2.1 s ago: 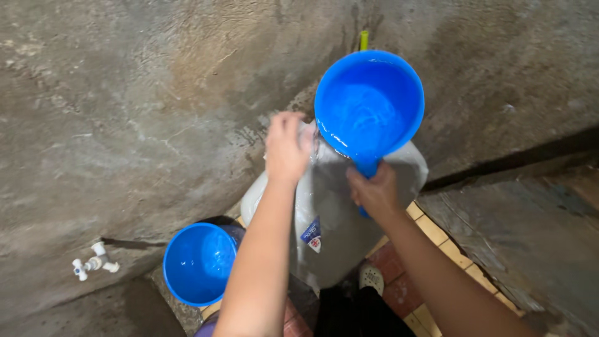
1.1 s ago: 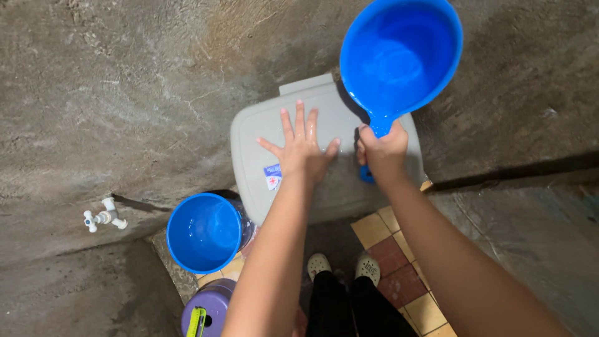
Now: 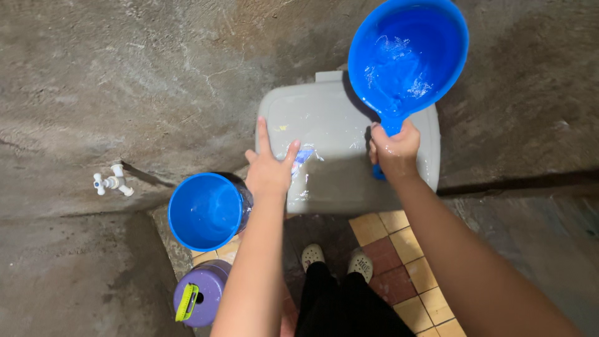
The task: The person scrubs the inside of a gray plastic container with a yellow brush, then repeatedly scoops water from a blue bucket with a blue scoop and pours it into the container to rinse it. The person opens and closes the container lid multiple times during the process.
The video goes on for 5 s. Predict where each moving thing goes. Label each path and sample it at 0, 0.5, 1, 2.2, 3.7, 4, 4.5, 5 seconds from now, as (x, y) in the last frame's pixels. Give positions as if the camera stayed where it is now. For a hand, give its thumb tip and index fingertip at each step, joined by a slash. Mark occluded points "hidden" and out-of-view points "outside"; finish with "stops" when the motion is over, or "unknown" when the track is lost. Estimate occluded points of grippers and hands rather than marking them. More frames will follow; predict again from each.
blue plastic water scoop: (407, 58) (357, 64) (380, 56) (481, 56) (534, 12) (575, 85) (521, 97) (531, 105)
gray plastic bin with hinged lid: (346, 145) (348, 125) (350, 121) (349, 117) (352, 122) (356, 129) (359, 130) (364, 133)
left hand: (300, 145)/(257, 117) (293, 119)/(248, 109) (293, 112)/(252, 96) (299, 71)/(271, 77) (280, 80)/(264, 81) (270, 78)/(272, 74) (257, 79)/(254, 47) (239, 17)/(239, 27)
right hand: (372, 125)/(378, 129) (338, 135)/(342, 134) (357, 134)/(361, 140) (430, 126)/(431, 120) (455, 110)/(470, 94) (459, 130)/(506, 126) (441, 154)/(480, 141) (456, 161)/(500, 146)

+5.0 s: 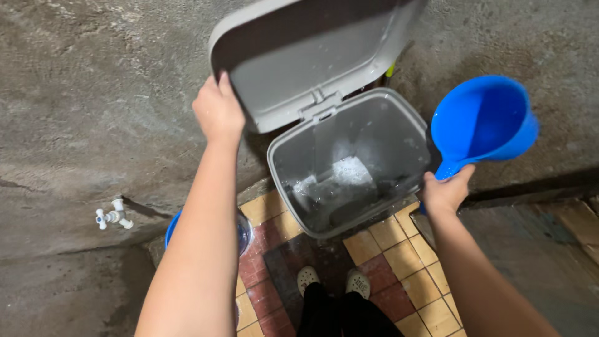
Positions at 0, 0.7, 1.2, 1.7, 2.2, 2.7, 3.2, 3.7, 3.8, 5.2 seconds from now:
blue plastic water scoop: (483, 122) (492, 129) (466, 128) (498, 145) (494, 139) (473, 116) (252, 180) (211, 236) (217, 233) (205, 243)
gray plastic bin with hinged lid: (346, 157) (356, 149) (348, 156) (362, 150) (363, 153) (384, 147) stops
left hand: (223, 71)/(224, 78) (246, 43)/(244, 52) (240, 64)/(238, 67) (260, 45)/(260, 47) (267, 43)/(261, 45) (266, 63)/(238, 42) (183, 199)/(166, 189) (184, 301)/(175, 297) (185, 301)/(173, 296) (195, 304)/(191, 290)
right hand: (429, 175)/(465, 159) (435, 180)/(464, 172) (429, 182)/(449, 171) (436, 189)/(463, 180) (445, 188)/(466, 185) (429, 182)/(443, 171) (288, 231)/(286, 209) (242, 248)/(234, 237) (245, 242)/(241, 235) (234, 266)/(229, 259)

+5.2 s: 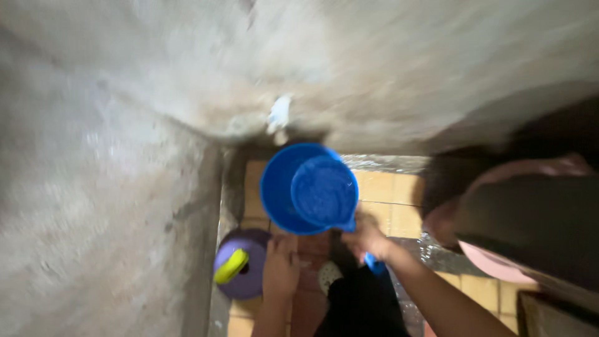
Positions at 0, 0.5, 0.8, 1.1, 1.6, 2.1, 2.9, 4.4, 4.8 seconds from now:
blue plastic water scoop: (324, 192) (495, 222) outside outside hidden hidden outside outside outside
gray plastic bin with hinged lid: (538, 229) (538, 229) (538, 229) (538, 229) (579, 177) (555, 185) (562, 197) (598, 184) (575, 196)
left hand: (292, 252)/(291, 233) (377, 202)/(380, 195) (542, 183)/(538, 183) outside outside outside unknown
right hand: (346, 238)/(343, 227) (503, 321)/(501, 324) outside outside unknown

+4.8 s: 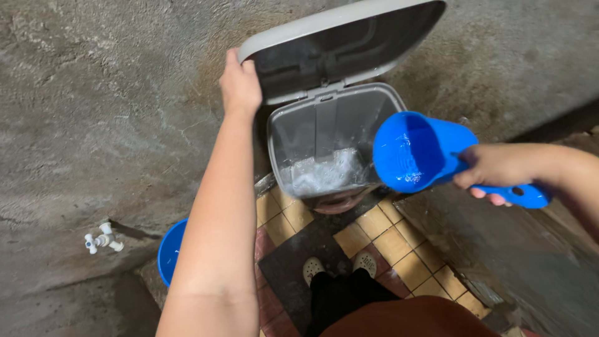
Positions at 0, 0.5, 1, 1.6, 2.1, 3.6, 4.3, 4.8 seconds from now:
blue plastic water scoop: (421, 153) (452, 95) (436, 87) (428, 64) (283, 86) (185, 233) (215, 266) (191, 252)
gray plastic bin with hinged lid: (332, 139) (337, 150) (335, 151) (333, 153) (332, 147) (328, 162) stops
left hand: (246, 59)/(241, 51) (222, 53)/(219, 52) (225, 55)/(222, 57) (224, 55)/(214, 55) (217, 64)/(200, 50) (171, 255)/(152, 248) (217, 282)/(200, 275) (237, 236)/(231, 229)
right hand: (453, 183)/(469, 186) (445, 129)/(456, 138) (428, 128)/(438, 139) (401, 130)/(422, 117) (352, 142)/(350, 115) (283, 149)/(265, 125) (242, 249)/(233, 240) (272, 211)/(257, 207)

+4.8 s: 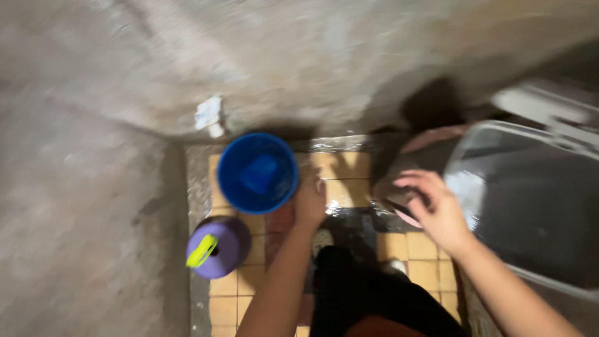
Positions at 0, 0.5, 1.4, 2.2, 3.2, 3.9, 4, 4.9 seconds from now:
gray plastic bin with hinged lid: (529, 206) (529, 206) (487, 188) (503, 195) (452, 208) (449, 216) (449, 214) (442, 214)
left hand: (323, 182)/(318, 169) (421, 203)/(412, 172) (397, 191)/(393, 171) (407, 160)/(430, 134) (314, 215)/(318, 195) (278, 200)/(281, 191) (273, 202)/(277, 193) (260, 214)/(254, 196)
right hand: (413, 199)/(401, 184) outside (527, 179)/(510, 166) (560, 163)/(574, 145) (508, 233)/(494, 227) (438, 259)/(426, 256) (433, 258)/(421, 257) (408, 273)/(405, 272)

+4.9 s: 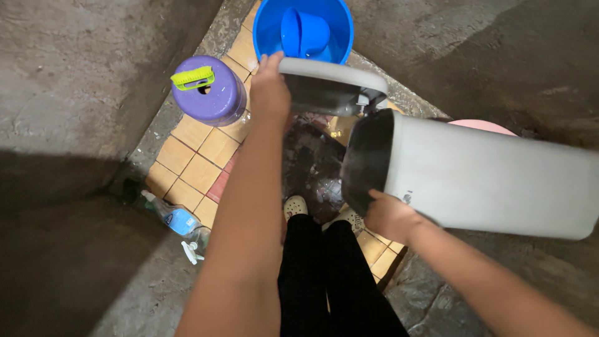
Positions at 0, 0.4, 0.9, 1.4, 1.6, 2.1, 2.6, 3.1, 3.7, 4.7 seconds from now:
gray plastic bin with hinged lid: (463, 174) (453, 163) (441, 150) (438, 147) (443, 148) (456, 147) (479, 138) outside outside outside
left hand: (277, 77)/(280, 53) (272, 100)/(259, 63) (281, 108)/(269, 71) (279, 108)/(271, 72) (280, 108)/(272, 73) (286, 110)/(286, 70) outside outside outside (554, 284)/outside
right hand: (383, 225)/(380, 225) (366, 216)/(368, 220) (351, 207)/(354, 212) (347, 200)/(351, 205) (345, 199)/(347, 203) (363, 193)/(364, 198) (537, 227)/(541, 209) outside (562, 311)/(557, 282) (469, 284)/(470, 257)

